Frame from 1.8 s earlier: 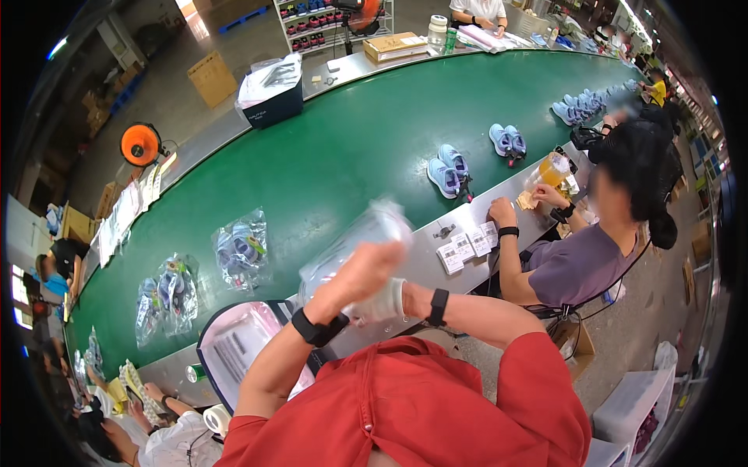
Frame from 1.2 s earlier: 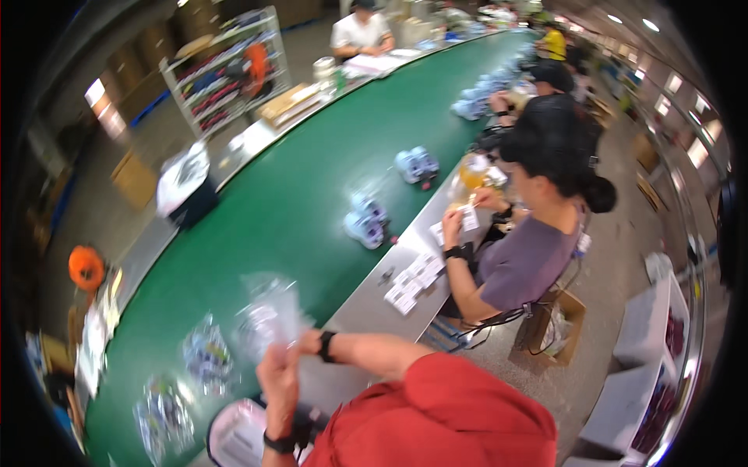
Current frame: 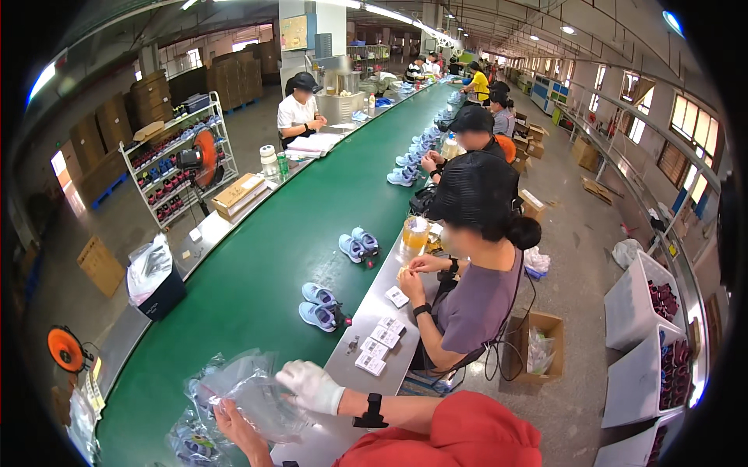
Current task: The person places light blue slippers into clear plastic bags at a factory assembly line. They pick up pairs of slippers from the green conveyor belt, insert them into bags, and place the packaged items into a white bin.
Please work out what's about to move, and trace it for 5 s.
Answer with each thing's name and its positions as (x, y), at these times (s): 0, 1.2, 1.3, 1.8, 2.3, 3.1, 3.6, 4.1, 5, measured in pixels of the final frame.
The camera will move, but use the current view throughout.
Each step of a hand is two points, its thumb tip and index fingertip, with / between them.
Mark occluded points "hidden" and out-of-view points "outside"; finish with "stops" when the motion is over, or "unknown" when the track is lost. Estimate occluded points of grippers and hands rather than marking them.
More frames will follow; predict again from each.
pair of light blue shoes: (319, 307) (319, 307) (319, 307) (306, 313) (293, 314) (261, 430) (271, 414) (240, 408) (218, 385)
clear plastic bag: (257, 395) (271, 414) (273, 405) (266, 398) (270, 407) (263, 405) (268, 409) (243, 411) (220, 389)
clear plastic bag: hidden hidden hidden hidden hidden hidden hidden (253, 395) (261, 408)
left hand: (228, 400)/(232, 400) (236, 404)/(237, 407) (238, 400)/(239, 404) (240, 402)/(241, 404) (238, 405)/(240, 406) (288, 384)/(288, 385) (286, 413)/(287, 413) (280, 408)/(276, 414) (223, 408)/(227, 407)
right hand: (291, 399)/(287, 388) (292, 427)/(291, 427) (290, 392)/(290, 396) (325, 345)/(321, 332) (304, 326)/(308, 329) (317, 447)/(292, 438) (287, 432)/(273, 423) (257, 418)/(256, 415) (292, 393)/(299, 393)

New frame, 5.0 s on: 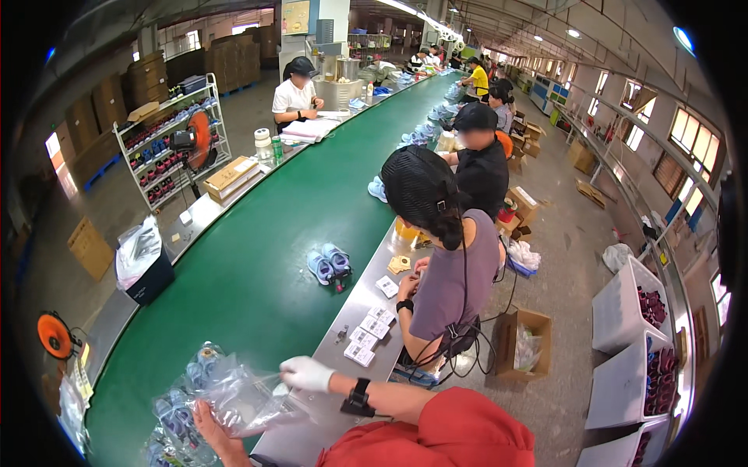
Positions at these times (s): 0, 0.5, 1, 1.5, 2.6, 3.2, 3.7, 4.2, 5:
pair of light blue shoes: (328, 265) (328, 265) (328, 265) (328, 265) (328, 265) (313, 277) (303, 285) (276, 379) (270, 389)
clear plastic bag: (248, 399) (265, 377) (261, 376) (264, 395) (281, 396) (277, 387) (269, 385) (267, 393) (272, 383)
left hand: (210, 400)/(213, 399) (309, 403)/(310, 407) (261, 408)/(264, 412) (237, 398)/(240, 403) (248, 400)/(251, 405) (247, 400)/(251, 406) (237, 391)/(237, 392) (242, 387)/(246, 393) (301, 407)/(301, 399)
right hand: (278, 384)/(285, 384) (278, 418)/(272, 407) (279, 413)/(278, 402) (274, 413)/(271, 412) (320, 357)/(319, 355) (311, 315)/(315, 302) (299, 303)/(306, 303) (292, 398)/(297, 390) (290, 412)/(285, 405)

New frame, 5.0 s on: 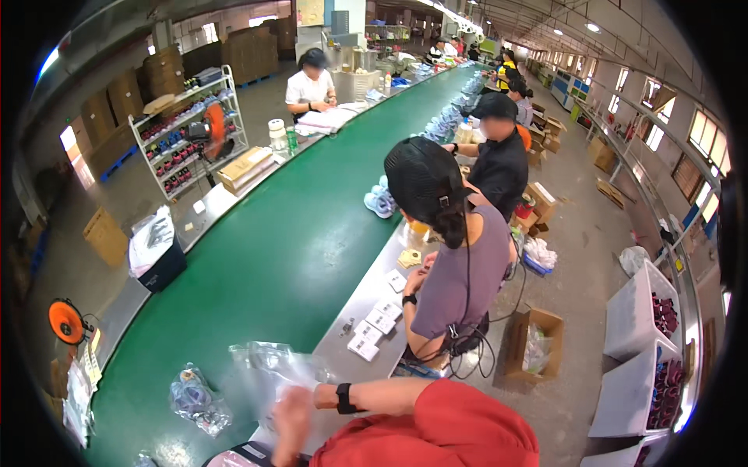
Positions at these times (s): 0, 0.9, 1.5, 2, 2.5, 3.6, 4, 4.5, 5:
pair of light blue shoes: (269, 379) (217, 351) (220, 359) stops
clear plastic bag: (271, 374) (218, 354) (223, 362) stops
clear plastic bag: hidden (215, 388) (259, 398) (267, 380) (276, 367) (265, 388) (267, 392) (268, 407) (262, 403)
left hand: (296, 398)/(298, 391) (217, 395)/(216, 395) (231, 380)/(234, 378) (234, 379)/(240, 381) (269, 403)/(272, 408) (218, 381)/(221, 382) (220, 386)/(223, 386) (223, 401)/(224, 400) (222, 402)/(223, 401)
right hand: (288, 403)/(285, 395) (235, 392)/(227, 380) (252, 392)/(258, 398) (284, 382)/(278, 372) (277, 388)/(272, 381) (315, 365)/(313, 364) (322, 376)/(321, 374) (326, 381)/(326, 378) (328, 374)/(327, 371)

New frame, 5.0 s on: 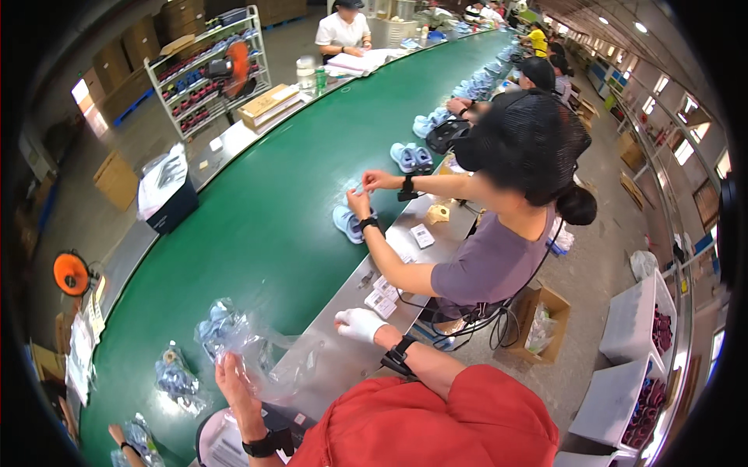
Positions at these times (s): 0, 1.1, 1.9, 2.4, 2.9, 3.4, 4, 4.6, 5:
pair of light blue shoes: (351, 219) (351, 219) (341, 221) (331, 216) (286, 322) (304, 316) (257, 311) (226, 316) (226, 316)
clear plastic bag: (271, 360) (273, 366) (263, 341) (270, 320) (281, 319) (306, 314) (257, 311) (227, 321) (227, 321)
clear plastic bag: hidden hidden hidden hidden hidden hidden (269, 326) (251, 350) (269, 332)
left hand: (229, 357)/(229, 356) (236, 353)/(236, 352) (228, 353)/(227, 352) (232, 333)/(230, 331) (288, 328)/(289, 334) (300, 343)/(298, 347) (301, 341)/(295, 344) (222, 337)/(230, 340) (223, 330)/(229, 331)
right hand: (342, 329)/(340, 325) (337, 333)/(335, 331) (336, 270)/(339, 254) (325, 249)/(330, 246) (314, 356)/(318, 347) (310, 352)/(306, 341) (256, 338)/(253, 332) (274, 342)/(283, 350) (295, 319)/(302, 318)

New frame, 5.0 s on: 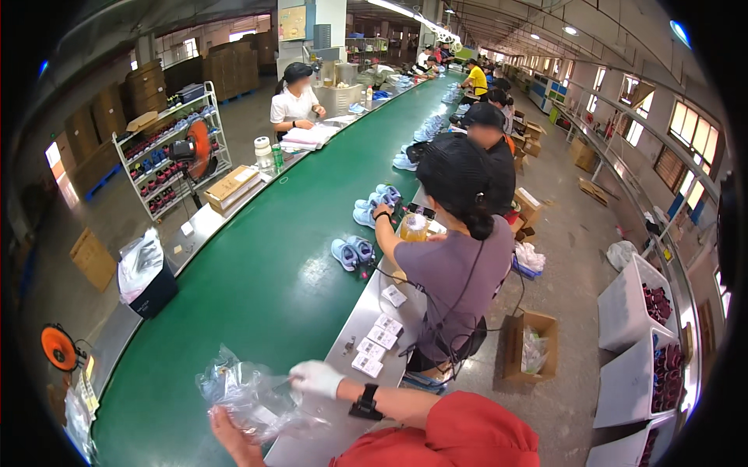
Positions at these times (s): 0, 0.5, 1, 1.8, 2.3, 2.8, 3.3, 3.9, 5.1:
pair of light blue shoes: (352, 252) (352, 252) (352, 252) (352, 252) (352, 252) (352, 252) (352, 252) (352, 252) (310, 312)
clear plastic bag: (269, 403) (282, 402) (283, 398) (280, 418) (280, 425) (280, 427) (278, 429) (285, 429) (278, 424)
left hand: (224, 404)/(230, 404) (324, 418)/(326, 425) (253, 420)/(258, 422) (251, 414)/(257, 420) (243, 424)/(248, 428) (249, 427)/(255, 432) (248, 426)/(255, 432) (244, 426)/(251, 431) (234, 416)/(242, 422)
right hand: (291, 389)/(297, 388) (296, 429)/(288, 420) (286, 417)/(287, 410) (287, 412)/(285, 412) (302, 387)/(299, 392) (320, 400)/(317, 402) (325, 404)/(324, 406) (328, 403)/(326, 402) (321, 342)/(324, 328)

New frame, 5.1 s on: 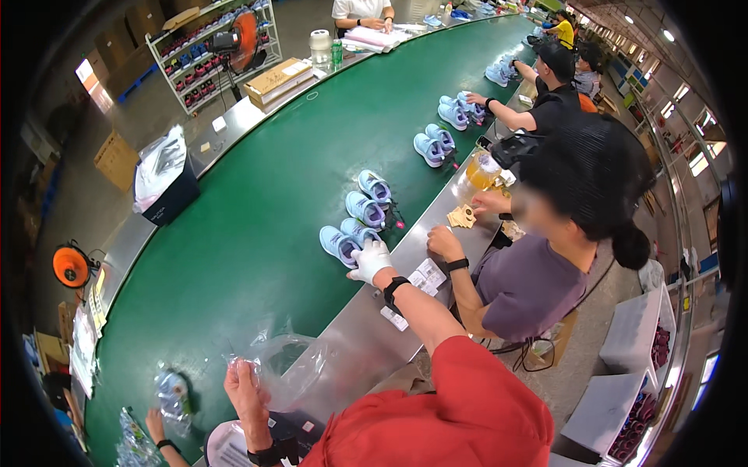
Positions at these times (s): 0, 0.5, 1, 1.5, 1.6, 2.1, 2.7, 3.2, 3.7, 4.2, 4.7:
pair of light blue shoes: (347, 242) (304, 259) (264, 362) (281, 370) (297, 387) (280, 352) (218, 334) stops
clear plastic bag: (286, 368) (274, 345) (258, 362) (279, 375) (300, 381) (280, 348) (222, 339) stops
pair of light blue shoes: (369, 198) (369, 198) (369, 198) (369, 198) (369, 198) (369, 198) (369, 198) (369, 198) (369, 198) (369, 198) (331, 236)
clear plastic bag: hidden hidden hidden hidden (319, 391) (295, 349) (252, 354) (282, 352) (323, 340) (275, 365) (291, 337)
left hand: (240, 362)/(248, 370) (234, 343)/(241, 349) (297, 348)/(299, 349) (328, 395)/(332, 394) (356, 400)/(358, 397) (314, 377)/(313, 379) (244, 350)/(251, 352) (243, 354)/(249, 359) (338, 408)/(344, 410) (243, 356)/(247, 359) (254, 339)/(257, 345)
right hand: (351, 274)/(357, 257) (335, 258)/(328, 262) (316, 378)/(315, 366) (311, 366)/(307, 356) (308, 378)/(302, 368) (278, 365)/(276, 361) (285, 364)/(289, 366) (326, 338)/(329, 321) (317, 345)/(310, 337) (304, 369)/(298, 370) (340, 277)/(340, 259)

